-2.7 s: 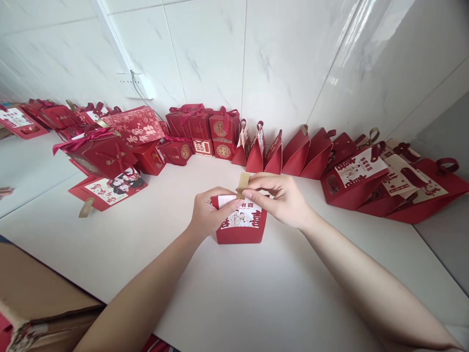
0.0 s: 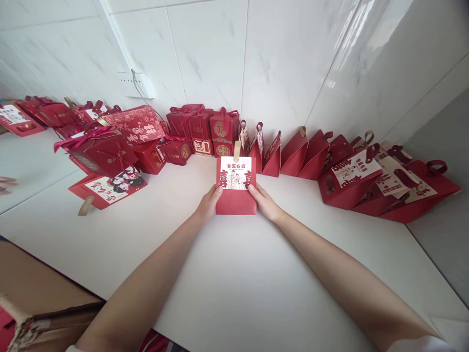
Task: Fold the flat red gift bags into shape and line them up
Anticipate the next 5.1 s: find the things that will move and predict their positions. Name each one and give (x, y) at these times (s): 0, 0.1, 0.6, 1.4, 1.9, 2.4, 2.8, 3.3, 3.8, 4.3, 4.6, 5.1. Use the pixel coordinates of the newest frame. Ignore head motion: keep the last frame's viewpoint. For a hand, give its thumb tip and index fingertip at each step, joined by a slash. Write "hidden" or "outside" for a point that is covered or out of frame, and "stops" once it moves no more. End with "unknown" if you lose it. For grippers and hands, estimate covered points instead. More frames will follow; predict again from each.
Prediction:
red window gift bag with gold loop: (236, 185) (236, 185) (221, 179) (235, 186) (235, 177) (237, 179) (229, 177) (225, 180) (228, 182) (228, 182) (235, 186) (236, 185)
left hand: (222, 186)/(229, 183) (222, 186)/(229, 184) (207, 177)/(218, 179) (218, 179)/(233, 186) (218, 183)/(222, 189) (222, 184)/(228, 184) (212, 178)/(222, 179) (217, 179)/(230, 178) (226, 189)/(227, 178) (225, 190)/(223, 174) (232, 195)/(227, 174) (230, 193)/(225, 202)
right hand: (250, 184)/(241, 177) (250, 183)/(241, 178) (237, 201)/(241, 174) (237, 199)/(247, 179) (251, 185)/(242, 187) (254, 183)/(243, 187) (237, 200)/(244, 175) (239, 203)/(234, 190) (241, 198)/(250, 208) (239, 200)/(249, 210) (242, 198)/(254, 209) (244, 196)/(254, 208)

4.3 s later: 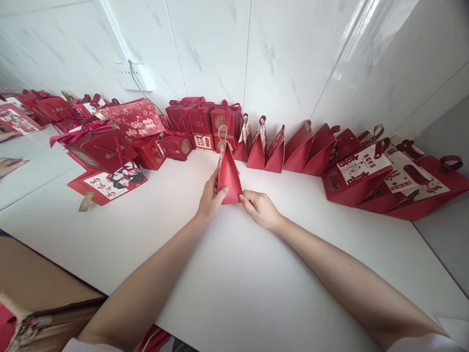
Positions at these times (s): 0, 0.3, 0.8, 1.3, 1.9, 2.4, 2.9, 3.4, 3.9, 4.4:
red window gift bag with gold loop: (229, 178) (236, 182) (238, 181) (237, 182) (237, 178) (223, 171) (230, 171) (234, 177) (234, 185) (228, 178)
left hand: (226, 186)/(224, 170) (233, 192)/(228, 170) (231, 190)/(226, 199) (227, 189)/(223, 200) (226, 183)/(226, 176) (206, 175)/(221, 174) unknown
right hand: (240, 197)/(250, 207) (243, 195)/(256, 205) (245, 193)/(256, 205) (243, 196)/(255, 207) (243, 197)/(244, 188) (252, 188)/(245, 171) (259, 184)/(249, 174) (238, 195)/(232, 190) (225, 213)/(225, 191) (232, 200)/(232, 186)

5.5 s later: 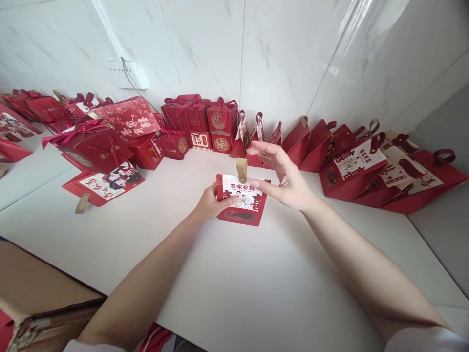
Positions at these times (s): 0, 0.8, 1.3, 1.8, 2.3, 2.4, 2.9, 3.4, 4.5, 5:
red window gift bag with gold loop: (241, 200) (240, 199) (239, 199) (237, 192) (235, 181) (235, 180) (222, 184) (224, 189) (225, 201) (225, 200)
left hand: (238, 199)/(234, 188) (236, 199)/(232, 188) (234, 197)/(231, 187) (232, 190)/(229, 182) (226, 185)/(227, 176) (224, 182)/(226, 176) (209, 175)/(219, 178) unknown
right hand: (251, 186)/(251, 145) (269, 189)/(260, 176) (268, 189)/(266, 185) (259, 174)/(258, 169) (252, 175)/(253, 152) (250, 177)/(254, 150) (239, 198)/(238, 170) (241, 194)/(247, 168) (233, 218)/(223, 212) (230, 225)/(220, 215)

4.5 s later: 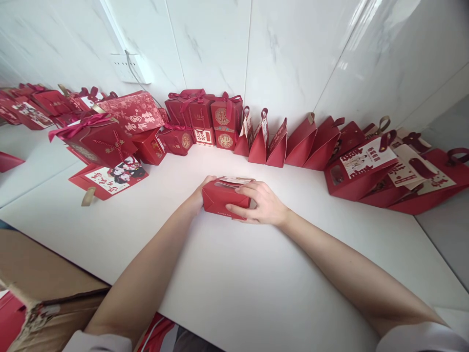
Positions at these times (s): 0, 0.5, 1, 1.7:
red window gift bag with gold loop: (229, 197) (228, 196) (229, 195) (238, 172)

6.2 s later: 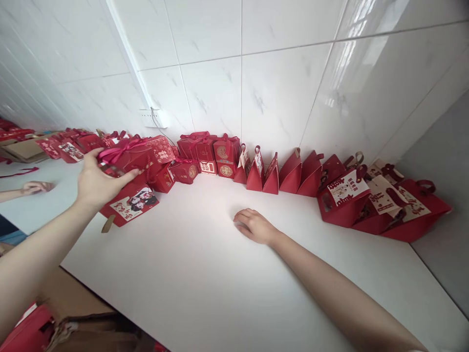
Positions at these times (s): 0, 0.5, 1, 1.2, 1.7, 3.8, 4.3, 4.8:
red gift bag with cartoon bride and groom faces: (376, 208) (376, 208) (376, 208) (376, 208) (376, 208) (373, 206) (396, 207) (291, 217)
right hand: (240, 226)/(234, 223) (240, 225)/(236, 222) (240, 224)/(236, 220) (280, 179)/(279, 175) unknown

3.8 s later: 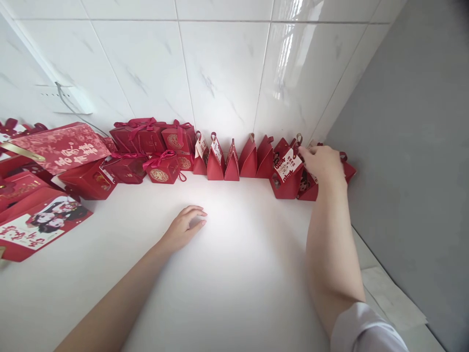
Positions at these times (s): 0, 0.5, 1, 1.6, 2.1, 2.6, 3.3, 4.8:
red gift bag with cartoon bride and groom faces: (311, 182) (325, 180) (244, 203) (199, 200) (202, 200) (200, 198) (202, 210) (205, 210)
left hand: (204, 221)/(206, 218) (204, 222)/(207, 218) (202, 225)/(207, 205) (188, 205)/(191, 207) (195, 213)/(200, 204) (189, 208)/(196, 200) (193, 212)/(197, 214) (190, 214)/(196, 208)
right hand: (307, 149)/(309, 154) (335, 172)/(342, 170) (243, 177)/(254, 181) (204, 199)/(206, 191) (216, 188)/(206, 193) (214, 191)/(206, 191) (221, 185)/(210, 187) unknown

